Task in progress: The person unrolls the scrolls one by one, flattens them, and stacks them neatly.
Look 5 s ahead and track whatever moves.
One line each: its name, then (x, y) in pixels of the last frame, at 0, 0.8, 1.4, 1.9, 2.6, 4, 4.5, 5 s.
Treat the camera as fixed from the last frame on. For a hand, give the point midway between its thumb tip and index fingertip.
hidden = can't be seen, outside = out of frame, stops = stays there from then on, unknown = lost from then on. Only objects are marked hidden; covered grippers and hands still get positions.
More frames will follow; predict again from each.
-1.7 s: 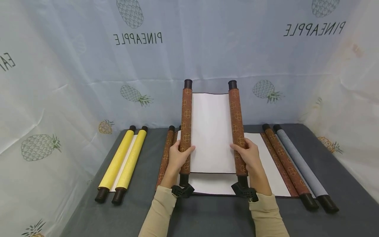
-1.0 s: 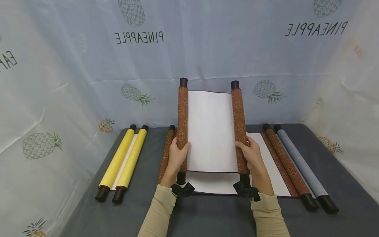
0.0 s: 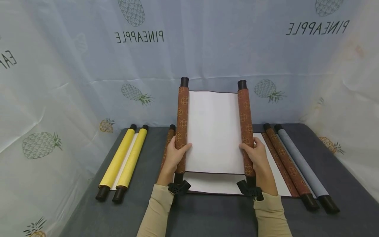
left hand: (184, 139) (180, 140) (179, 140) (177, 141) (175, 142) (173, 141) (169, 141) (170, 141)
right hand: (245, 142) (248, 143) (245, 142) (251, 142) (252, 142) (255, 141) (258, 142) (261, 143)

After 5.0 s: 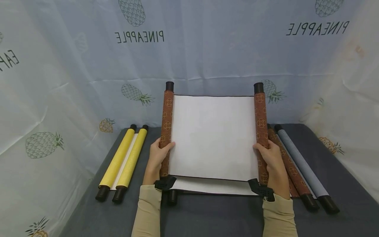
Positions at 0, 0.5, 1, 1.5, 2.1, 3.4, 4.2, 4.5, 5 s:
left hand: (170, 141) (168, 141) (169, 141) (165, 142) (169, 143) (162, 142) (161, 142) (156, 140) (159, 142)
right hand: (261, 143) (265, 142) (265, 140) (265, 144) (272, 141) (275, 143) (279, 143) (280, 143) (282, 146)

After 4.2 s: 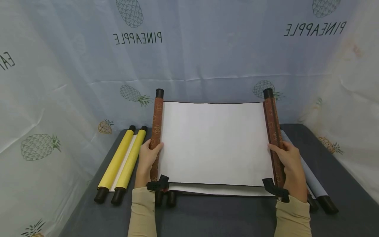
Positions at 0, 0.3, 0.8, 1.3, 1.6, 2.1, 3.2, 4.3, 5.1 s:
brown patterned scroll: (215, 143) (214, 144) (214, 145) (213, 145) (212, 145) (211, 144) (213, 145) (214, 148) (207, 156)
left hand: (159, 143) (154, 141) (158, 143) (153, 144) (152, 143) (148, 139) (149, 142) (142, 138) (138, 150)
right hand: (278, 143) (278, 143) (280, 146) (281, 147) (283, 145) (288, 143) (290, 147) (291, 145) (277, 150)

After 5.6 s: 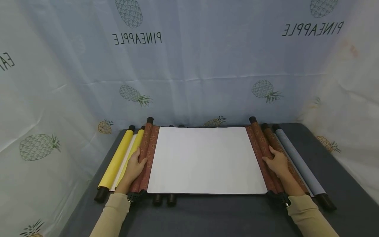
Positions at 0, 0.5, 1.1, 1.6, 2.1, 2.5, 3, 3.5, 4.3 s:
left hand: (140, 154) (143, 155) (144, 155) (148, 156) (149, 157) (147, 158) (125, 155) (106, 163) (120, 176)
right hand: (270, 153) (269, 154) (269, 155) (273, 155) (272, 155) (268, 153) (226, 161) (189, 175) (181, 179)

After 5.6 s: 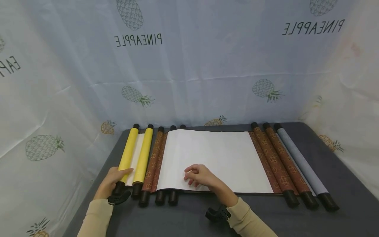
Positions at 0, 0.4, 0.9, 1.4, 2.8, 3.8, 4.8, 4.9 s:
yellow scroll: (136, 157) (136, 158) (136, 155) (152, 143) (210, 130) (214, 134) (209, 134) (209, 134)
left hand: (127, 173) (134, 175) (133, 170) (151, 162) (214, 152) (214, 154) (202, 152) (202, 151)
right hand: (184, 176) (184, 176) (186, 174) (190, 170) (213, 147) (221, 145) stops

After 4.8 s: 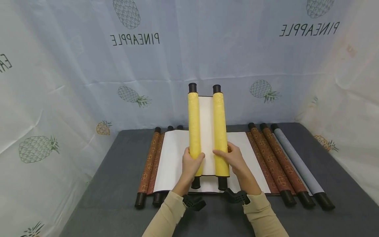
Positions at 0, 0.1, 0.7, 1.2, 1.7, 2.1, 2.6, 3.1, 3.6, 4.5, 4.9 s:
left hand: (200, 152) (200, 152) (201, 151) (200, 154) (196, 151) (192, 149) (194, 149) (193, 149) (191, 150) (184, 149) (185, 148)
right hand: (217, 147) (218, 147) (224, 147) (223, 149) (228, 149) (226, 147) (229, 147) (229, 146) (231, 147) stops

